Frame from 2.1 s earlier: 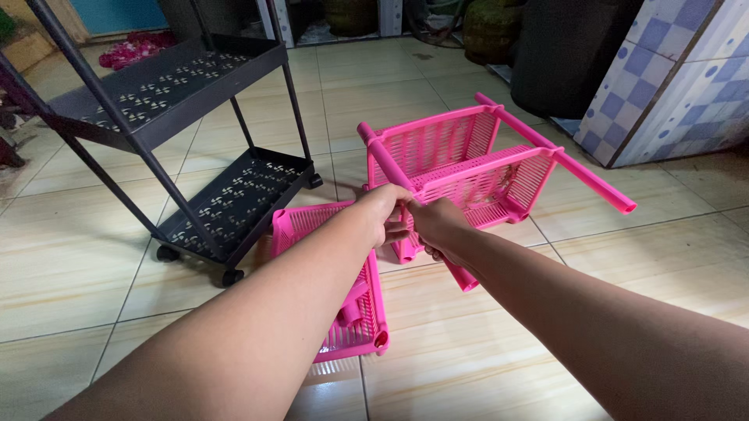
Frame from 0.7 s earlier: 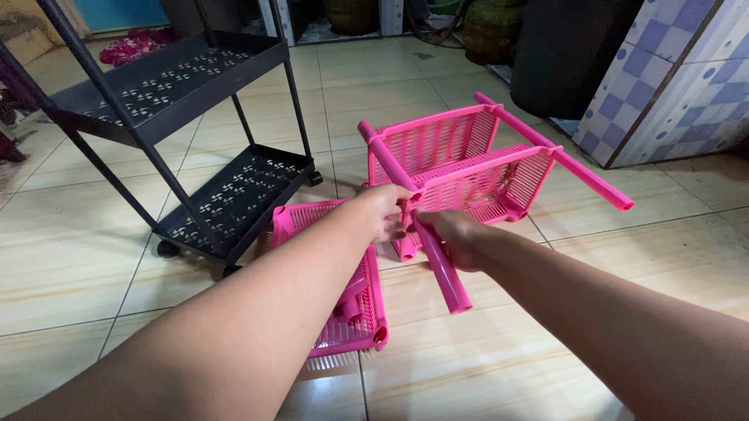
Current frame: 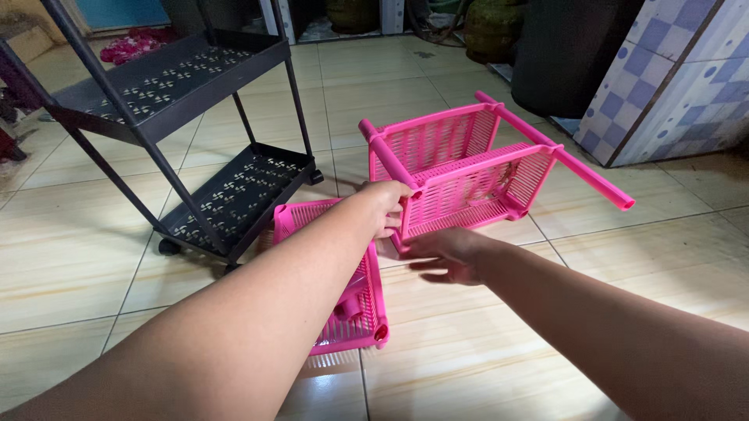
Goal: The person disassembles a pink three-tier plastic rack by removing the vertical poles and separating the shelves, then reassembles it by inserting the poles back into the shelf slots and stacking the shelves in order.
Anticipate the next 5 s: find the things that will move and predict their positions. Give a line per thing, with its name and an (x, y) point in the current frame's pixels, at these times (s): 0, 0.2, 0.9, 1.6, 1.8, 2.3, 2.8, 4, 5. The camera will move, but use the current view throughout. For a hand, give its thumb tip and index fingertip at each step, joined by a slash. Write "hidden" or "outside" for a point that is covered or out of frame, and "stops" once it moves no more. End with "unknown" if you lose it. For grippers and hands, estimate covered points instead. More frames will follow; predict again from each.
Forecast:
pink two-tier plastic rack: (459, 173) (457, 172) (457, 171) (477, 147) (487, 133) (469, 155) (484, 146) (465, 134) (458, 144)
pink plastic pole: (594, 179) (594, 179) (594, 179) (633, 128) (630, 107) (549, 122) (527, 170) (458, 176) (452, 183)
left hand: (416, 191)/(407, 197) (413, 192)/(411, 201) (411, 194)/(413, 203) (408, 213)/(411, 219) (412, 203)/(414, 213) (479, 68)/(452, 98) (488, 102)/(471, 116) (429, 119)/(425, 130) (427, 121)/(424, 142)
right hand: (411, 244)/(402, 247) (440, 193)/(435, 200) (427, 182)/(430, 191) (422, 193)/(424, 193) (421, 209)/(430, 204) (417, 246)/(427, 242) (414, 225)/(418, 217) (440, 125)/(418, 148) (430, 133)/(417, 159)

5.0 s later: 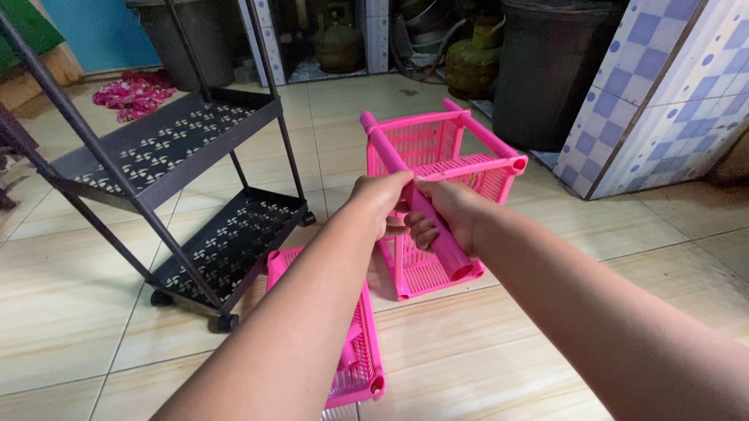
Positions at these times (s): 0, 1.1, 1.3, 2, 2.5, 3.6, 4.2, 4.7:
left hand: (412, 173)/(410, 191) (402, 166)/(394, 190) (405, 130)/(388, 153) (404, 155)/(417, 161) (406, 161)/(413, 166) (403, 170)/(416, 158) (402, 171)/(409, 154) (412, 179)/(410, 153)

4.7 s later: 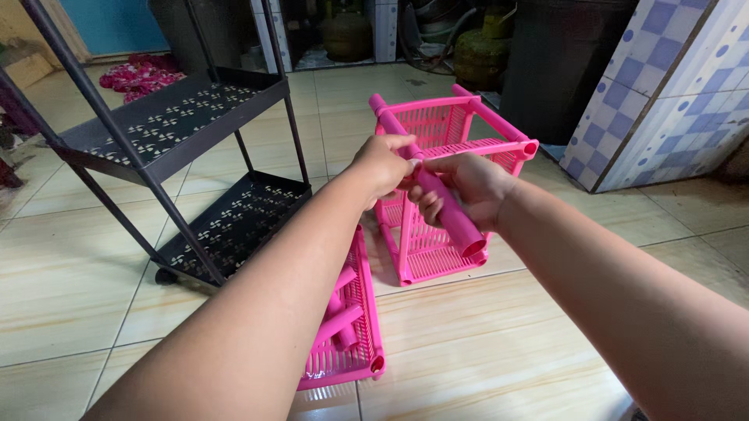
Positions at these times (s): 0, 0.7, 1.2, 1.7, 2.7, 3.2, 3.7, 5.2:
pink two-tier plastic rack: (447, 175) (449, 174) (440, 175) (441, 174) (438, 174) (515, 159) (502, 224) (477, 208)
pink plastic pole: (449, 210) (468, 225) (484, 223) (460, 244) (357, 325) stops
left hand: (418, 163)/(417, 138) (423, 159)/(414, 137) (416, 152)/(397, 140) (424, 157)/(410, 152) (427, 158)/(409, 128) (426, 124)/(437, 137) (407, 184)/(423, 195) (437, 157)/(432, 183)
right hand: (422, 162)/(403, 185) (415, 168)/(441, 186) (417, 169)/(434, 199) (402, 202)/(408, 232) (439, 158)/(429, 164) (431, 158)/(427, 132) (430, 210)/(409, 182) (455, 173)/(442, 154)

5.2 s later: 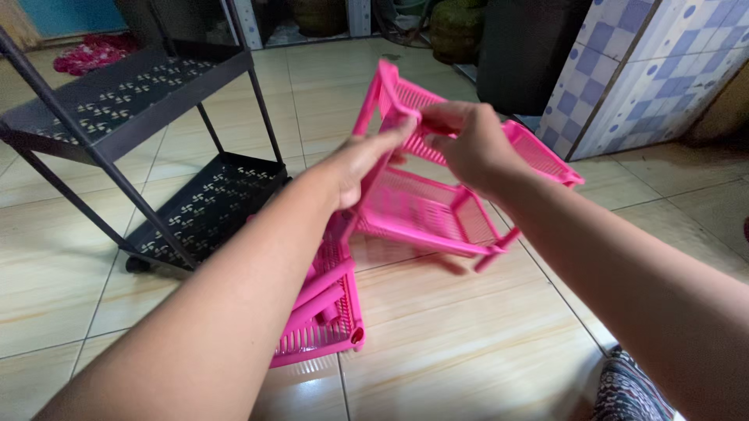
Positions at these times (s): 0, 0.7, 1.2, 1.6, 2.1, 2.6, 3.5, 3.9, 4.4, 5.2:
pink two-tier plastic rack: (451, 175) (410, 179) (410, 177) (407, 171) (407, 173) (402, 169) (404, 169) (406, 161) (402, 159) (397, 164)
left hand: (409, 125)/(406, 152) (457, 157)/(425, 155) (415, 133)/(417, 132) (431, 144)/(406, 153) (431, 158)/(405, 155) (434, 158)/(414, 155) (433, 164)/(420, 150) (450, 172)/(423, 135) (449, 173)/(442, 122) (450, 175)/(415, 141)
right hand: (428, 140)/(414, 122) (468, 178)/(452, 151) (414, 154)/(419, 151) (417, 160)/(425, 152) (426, 171)/(429, 136) (433, 173)/(428, 132) (463, 108)/(483, 89) (458, 118)/(457, 140) (450, 119)/(450, 140) (449, 121)/(449, 140)

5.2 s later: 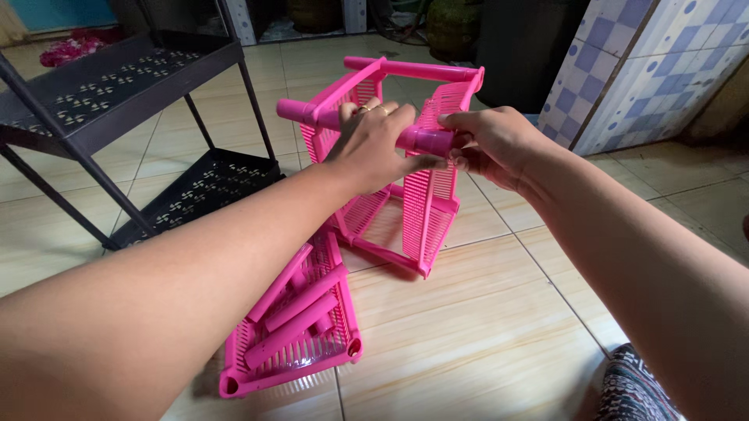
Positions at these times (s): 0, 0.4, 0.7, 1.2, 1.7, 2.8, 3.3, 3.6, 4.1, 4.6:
pink two-tier plastic rack: (392, 161) (408, 133) (459, 123) (445, 143) (451, 166) (441, 149) (441, 158) (445, 161) (443, 179) (472, 174)
pink basket shelf: (293, 310) (293, 310) (293, 310) (289, 279) (305, 239) (319, 207) (302, 203) stops
left hand: (446, 173)/(410, 138) (437, 143)/(406, 141) (356, 147)/(345, 150) (349, 311)/(343, 294) (353, 260)/(351, 259) (349, 147)/(352, 157) (353, 118)/(360, 134) (347, 136)/(358, 156) (354, 158)/(374, 173) (388, 132)/(391, 142)
right hand: (444, 118)/(444, 138) (441, 114)/(443, 133) (453, 126)/(466, 131) (445, 164)/(454, 168) (446, 180)/(457, 175) (428, 173)/(447, 172) (400, 169)/(404, 168) (408, 179)/(406, 175) (432, 213)/(423, 195) (427, 188)/(428, 215)

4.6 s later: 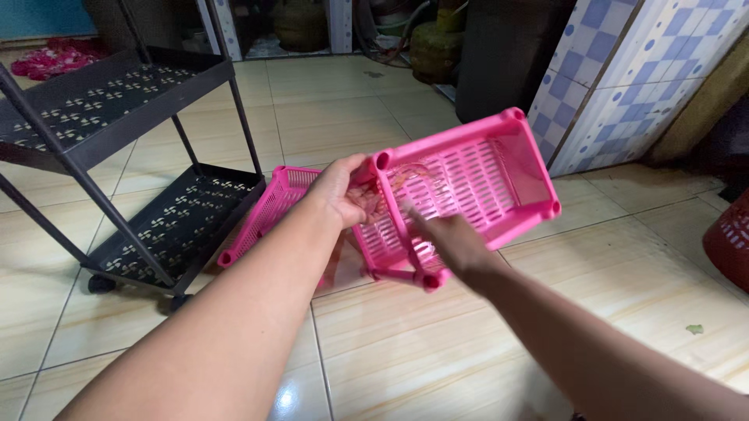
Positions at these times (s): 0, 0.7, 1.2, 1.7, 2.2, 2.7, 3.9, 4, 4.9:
pink two-tier plastic rack: (451, 199) (444, 228) (444, 229) (443, 229) (444, 230) (455, 232) (456, 234) (454, 236) (445, 231)
left hand: (369, 156)/(372, 166) (369, 223)/(370, 218) (363, 219)/(368, 229) (368, 213)/(375, 222) (370, 208)/(373, 219) (378, 201)/(389, 207) (370, 211)/(382, 219) (370, 211)/(381, 220) (380, 218)/(376, 220)
right hand: (408, 212)/(409, 238) (371, 240)/(374, 230) (362, 240)/(377, 239) (368, 246)/(392, 248) (372, 236)/(394, 249) (386, 233)/(404, 243) (380, 247)/(399, 254) (378, 247)/(401, 254) (454, 226)/(458, 233)

